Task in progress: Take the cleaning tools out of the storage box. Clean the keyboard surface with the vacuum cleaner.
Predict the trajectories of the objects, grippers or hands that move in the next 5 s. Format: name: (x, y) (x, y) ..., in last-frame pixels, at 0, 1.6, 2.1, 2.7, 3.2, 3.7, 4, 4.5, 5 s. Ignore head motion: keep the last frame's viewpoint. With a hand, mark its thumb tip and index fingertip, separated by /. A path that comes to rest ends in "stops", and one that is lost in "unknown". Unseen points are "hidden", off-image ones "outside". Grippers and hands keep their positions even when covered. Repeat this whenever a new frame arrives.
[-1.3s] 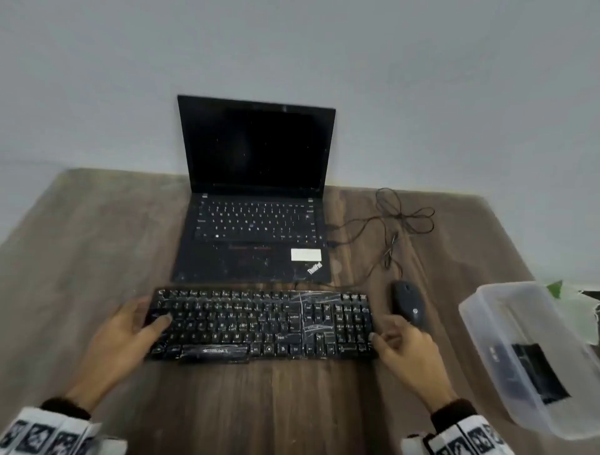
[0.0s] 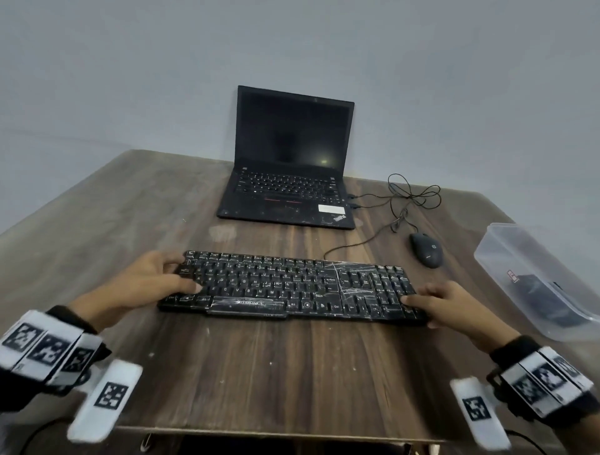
black wired keyboard: (292, 287) hidden hidden (362, 308) (284, 328) stops
black handheld keyboard cleaner with brush: (546, 300) (546, 300) (564, 300) outside (382, 313) (365, 312) (364, 321) (365, 318) (366, 323)

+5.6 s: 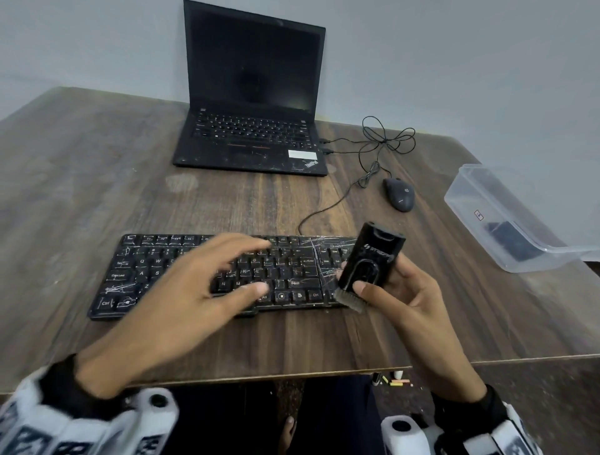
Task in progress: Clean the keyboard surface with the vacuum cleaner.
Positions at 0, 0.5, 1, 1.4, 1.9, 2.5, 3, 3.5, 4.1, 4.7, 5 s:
black wired keyboard: (253, 270) (258, 273) (301, 278) (315, 277) (289, 277) (289, 272) (282, 271) (277, 272) (271, 273) (266, 274) (265, 274)
black handheld keyboard cleaner with brush: (369, 265) (376, 261) (394, 273) (348, 254) (266, 237) (233, 228) (215, 228) (210, 224) (228, 219) (212, 223) (193, 235)
left hand: (268, 284)/(272, 239) (142, 339)/(152, 232) (199, 347)/(180, 226) (224, 361)/(187, 246) (215, 364)/(185, 243) (210, 365)/(182, 247) (213, 360)/(186, 242) (211, 358)/(184, 241) stops
right hand: (360, 287)/(357, 255) (364, 274)/(382, 233) (379, 284)/(410, 238) (331, 268)/(355, 215) (252, 257)/(274, 215) (218, 246)/(234, 220) (204, 244)/(213, 213) (198, 246)/(203, 212) (217, 234)/(222, 203) (201, 245)/(202, 213) (187, 252)/(186, 217)

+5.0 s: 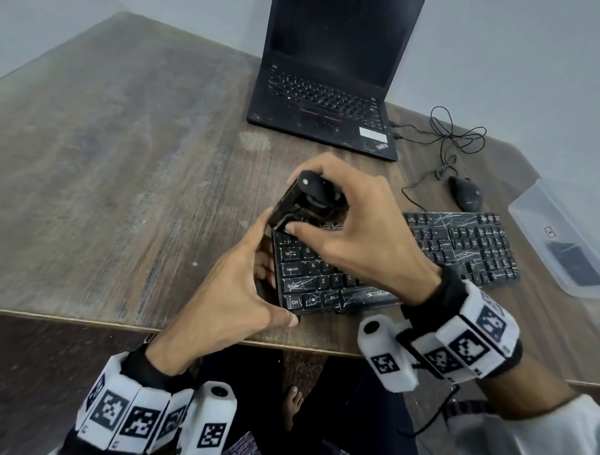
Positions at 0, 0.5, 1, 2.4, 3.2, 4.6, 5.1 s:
black wired keyboard: (398, 257) (397, 256) (395, 258) (395, 249) (388, 253) (381, 258) (379, 260)
black handheld keyboard cleaner with brush: (306, 201) (300, 204) (318, 188) (336, 186) (320, 180) (305, 199) (306, 194)
left hand: (302, 324)/(286, 204) (300, 323)/(284, 204) (301, 324)/(280, 204) (295, 310)/(274, 204) stops
right hand: (296, 217)/(303, 181) (297, 220)/(300, 185) (303, 214)/(307, 178) (318, 205)/(331, 173) (308, 203)/(312, 167) (297, 224)/(293, 192) (296, 220)/(293, 187)

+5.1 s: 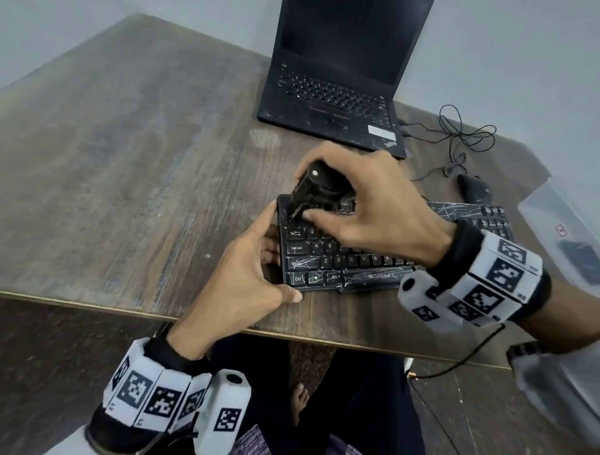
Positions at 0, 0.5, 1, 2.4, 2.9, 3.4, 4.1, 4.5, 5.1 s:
black wired keyboard: (389, 253) (390, 254) (387, 260) (401, 251) (401, 243) (413, 224) (405, 225) (412, 225) (404, 231)
black handheld keyboard cleaner with brush: (318, 188) (317, 199) (317, 208) (326, 201) (337, 187) (343, 189) (339, 175) (325, 198) (332, 184)
left hand: (304, 302)/(289, 197) (307, 301)/(296, 198) (303, 296)/(305, 217) (302, 270)/(300, 246) (295, 188)/(298, 202) (299, 189)/(312, 183) (293, 196)/(309, 184) stops
right hand: (308, 213)/(305, 181) (313, 219)/(307, 188) (318, 226)/(308, 200) (321, 219)/(318, 192) (331, 207)/(327, 177) (335, 207)/(331, 177) (327, 195)/(323, 162) (319, 215)/(312, 186) (323, 202)/(315, 173)

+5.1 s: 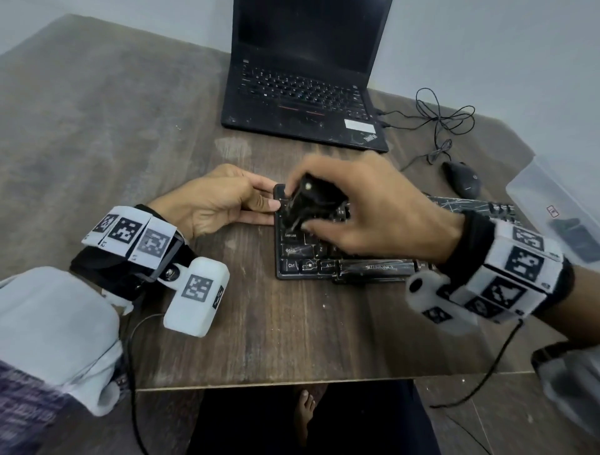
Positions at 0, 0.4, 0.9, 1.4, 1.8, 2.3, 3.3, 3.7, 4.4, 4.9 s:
black wired keyboard: (398, 240) (405, 237) (415, 237) (414, 234) (407, 235) (406, 235) (407, 234) (408, 233) (403, 236) (401, 242)
black handheld keyboard cleaner with brush: (314, 200) (320, 222) (335, 214) (336, 238) (317, 250) (306, 257) (316, 254) (352, 236) (354, 216) (339, 195)
right hand: (306, 222)/(293, 190) (309, 241)/(300, 206) (321, 233)/(318, 200) (312, 254)/(321, 226) (302, 259)/(311, 229) (288, 268)/(300, 239) (301, 264)/(312, 234) (328, 247)/(343, 220) (338, 237)/(340, 204) (326, 213)/(323, 180)

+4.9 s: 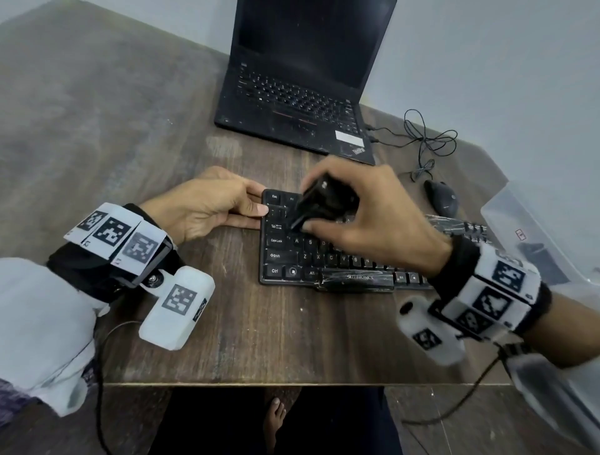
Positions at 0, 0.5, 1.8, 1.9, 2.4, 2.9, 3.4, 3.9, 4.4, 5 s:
black wired keyboard: (380, 251) (376, 251) (366, 251) (375, 248) (377, 249) (368, 250) (384, 246) (376, 248) (374, 253) (374, 255)
black handheld keyboard cleaner with brush: (324, 201) (335, 175) (292, 175) (322, 175) (341, 181) (287, 181) (389, 188) (326, 178) (313, 177) (323, 183)
left hand: (260, 216)/(276, 200) (259, 216)/(277, 201) (256, 214)/(274, 199) (257, 214)/(273, 198) (256, 215)/(273, 200) (248, 216)/(270, 201) (260, 216)/(274, 201) stops
right hand: (310, 217)/(310, 186) (320, 191)/(329, 163) (290, 198)/(286, 166) (314, 196)/(313, 165) (330, 203)/(329, 170) (286, 203)/(277, 176) (373, 209)/(384, 179) (316, 201)/(323, 170) (298, 204)/(308, 172) (313, 206)/(324, 174)

